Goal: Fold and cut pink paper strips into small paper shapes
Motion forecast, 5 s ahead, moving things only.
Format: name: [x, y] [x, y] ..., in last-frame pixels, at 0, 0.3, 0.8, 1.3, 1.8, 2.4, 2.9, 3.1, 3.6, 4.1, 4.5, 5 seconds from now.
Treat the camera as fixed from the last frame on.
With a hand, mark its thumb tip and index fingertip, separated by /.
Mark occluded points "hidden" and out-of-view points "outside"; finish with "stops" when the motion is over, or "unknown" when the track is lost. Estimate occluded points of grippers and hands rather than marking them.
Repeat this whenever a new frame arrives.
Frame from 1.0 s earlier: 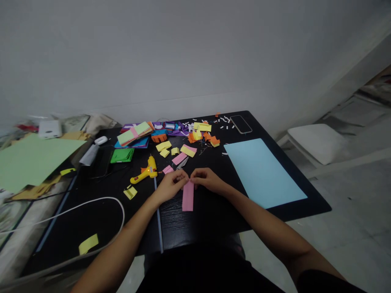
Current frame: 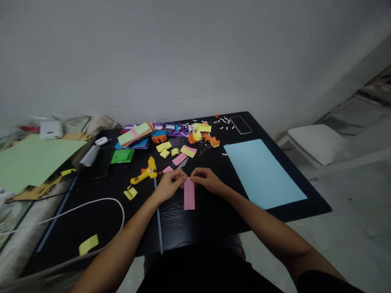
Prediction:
folded pink paper strip: [189, 194] [189, 190] [191, 181] [190, 177] [190, 176] [192, 178] [193, 171] [191, 169] stops
left hand: [188, 177]/[187, 181] [186, 174]/[184, 180] [185, 172]/[187, 171] [187, 174]/[188, 172] [189, 175]/[188, 170] [186, 172]/[185, 171] [184, 169]/[183, 168] [182, 167]/[180, 166] [183, 167]/[180, 167] [181, 167]/[180, 167] [179, 165]/[180, 169] [183, 167]/[181, 169]
right hand: [189, 179]/[191, 181] [191, 176]/[190, 176] [191, 175]/[192, 173] [191, 175]/[192, 172] [190, 175]/[191, 170] [190, 177]/[189, 166] [192, 174]/[192, 169] [193, 170]/[193, 165] stops

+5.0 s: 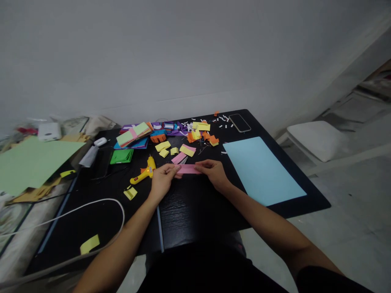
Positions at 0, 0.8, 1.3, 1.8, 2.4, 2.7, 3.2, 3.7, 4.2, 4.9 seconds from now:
folded pink paper strip: [189, 169] [190, 165] [193, 189] [194, 186] [195, 187] [194, 187] [188, 176] stops
left hand: [182, 166]/[180, 168] [182, 167]/[180, 171] [187, 175]/[186, 178] [186, 175]/[188, 171] [188, 177]/[189, 172] [188, 178]/[187, 174] [187, 174]/[187, 174] stops
right hand: [193, 168]/[195, 164] [196, 165]/[198, 161] [187, 181]/[188, 184] [188, 175]/[185, 181] [190, 167]/[186, 180] [189, 169]/[185, 183] [189, 174]/[188, 172] [188, 174]/[191, 174] stops

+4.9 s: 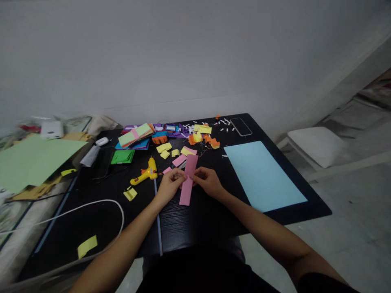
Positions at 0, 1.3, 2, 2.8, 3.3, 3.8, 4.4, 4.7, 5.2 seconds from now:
folded pink paper strip: [188, 179] [192, 184] [186, 178] [190, 185] [189, 189] [187, 192] [192, 191] stops
left hand: [189, 175]/[186, 178] [186, 172]/[185, 174] [180, 168]/[180, 170] [188, 175]/[185, 172] [188, 175]/[189, 173] [188, 177]/[189, 176] [189, 183]/[195, 178] [188, 182]/[192, 177] [189, 182]/[190, 178]

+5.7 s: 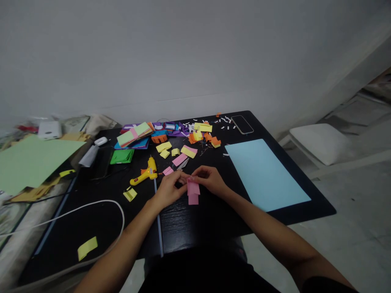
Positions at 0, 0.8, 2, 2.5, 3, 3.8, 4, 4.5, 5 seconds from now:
folded pink paper strip: [193, 190] [194, 198] [193, 196] [194, 189] [193, 187] [191, 172] [191, 173] [190, 178] [192, 188]
left hand: [190, 184]/[190, 180] [189, 188]/[192, 184] [189, 186]/[193, 183] [187, 186]/[189, 182] [187, 178]/[187, 184] [181, 171]/[183, 174] [182, 172]/[183, 174] [181, 176]/[181, 175] [184, 178]/[185, 175]
right hand: [190, 179]/[192, 177] [191, 186]/[192, 179] [190, 184]/[192, 178] [193, 177]/[193, 174] [195, 175]/[191, 174] [196, 177]/[191, 169] [196, 177]/[191, 168] [195, 176]/[192, 176] [194, 176]/[193, 175]

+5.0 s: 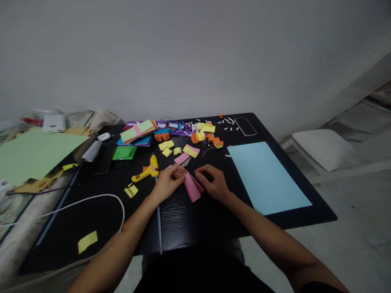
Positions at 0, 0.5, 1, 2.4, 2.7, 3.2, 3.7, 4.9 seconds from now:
folded pink paper strip: [192, 187] [196, 197] [195, 197] [194, 195] [194, 194] [193, 197] [192, 199] [192, 188]
left hand: [186, 177]/[186, 174] [190, 184]/[191, 183] [191, 184]/[191, 183] [190, 184]/[188, 181] [188, 182]/[188, 180] [189, 187]/[188, 188] [190, 189]/[188, 191] [187, 184]/[189, 182]
right hand: [196, 176]/[194, 175] [193, 180]/[192, 180] [192, 181]/[191, 179] [191, 188]/[190, 183] [192, 189]/[190, 184] [190, 190]/[189, 186] [190, 191]/[188, 187] [192, 186]/[193, 178]

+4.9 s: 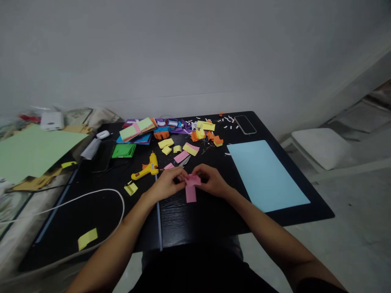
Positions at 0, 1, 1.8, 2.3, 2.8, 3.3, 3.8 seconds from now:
folded pink paper strip: [191, 186] [191, 175] [190, 175] [191, 173] [191, 174] [193, 171] [189, 175]
left hand: [186, 182]/[188, 180] [190, 175]/[185, 174] [191, 177]/[188, 170] [190, 173]/[188, 170] [191, 175]/[190, 168] [190, 173]/[191, 166] [184, 171]/[183, 160]
right hand: [191, 184]/[193, 176] [191, 178]/[194, 173] [193, 175]/[194, 170] [194, 170]/[194, 167] [191, 176]/[194, 169] [193, 173]/[194, 169] [193, 180]/[194, 174]

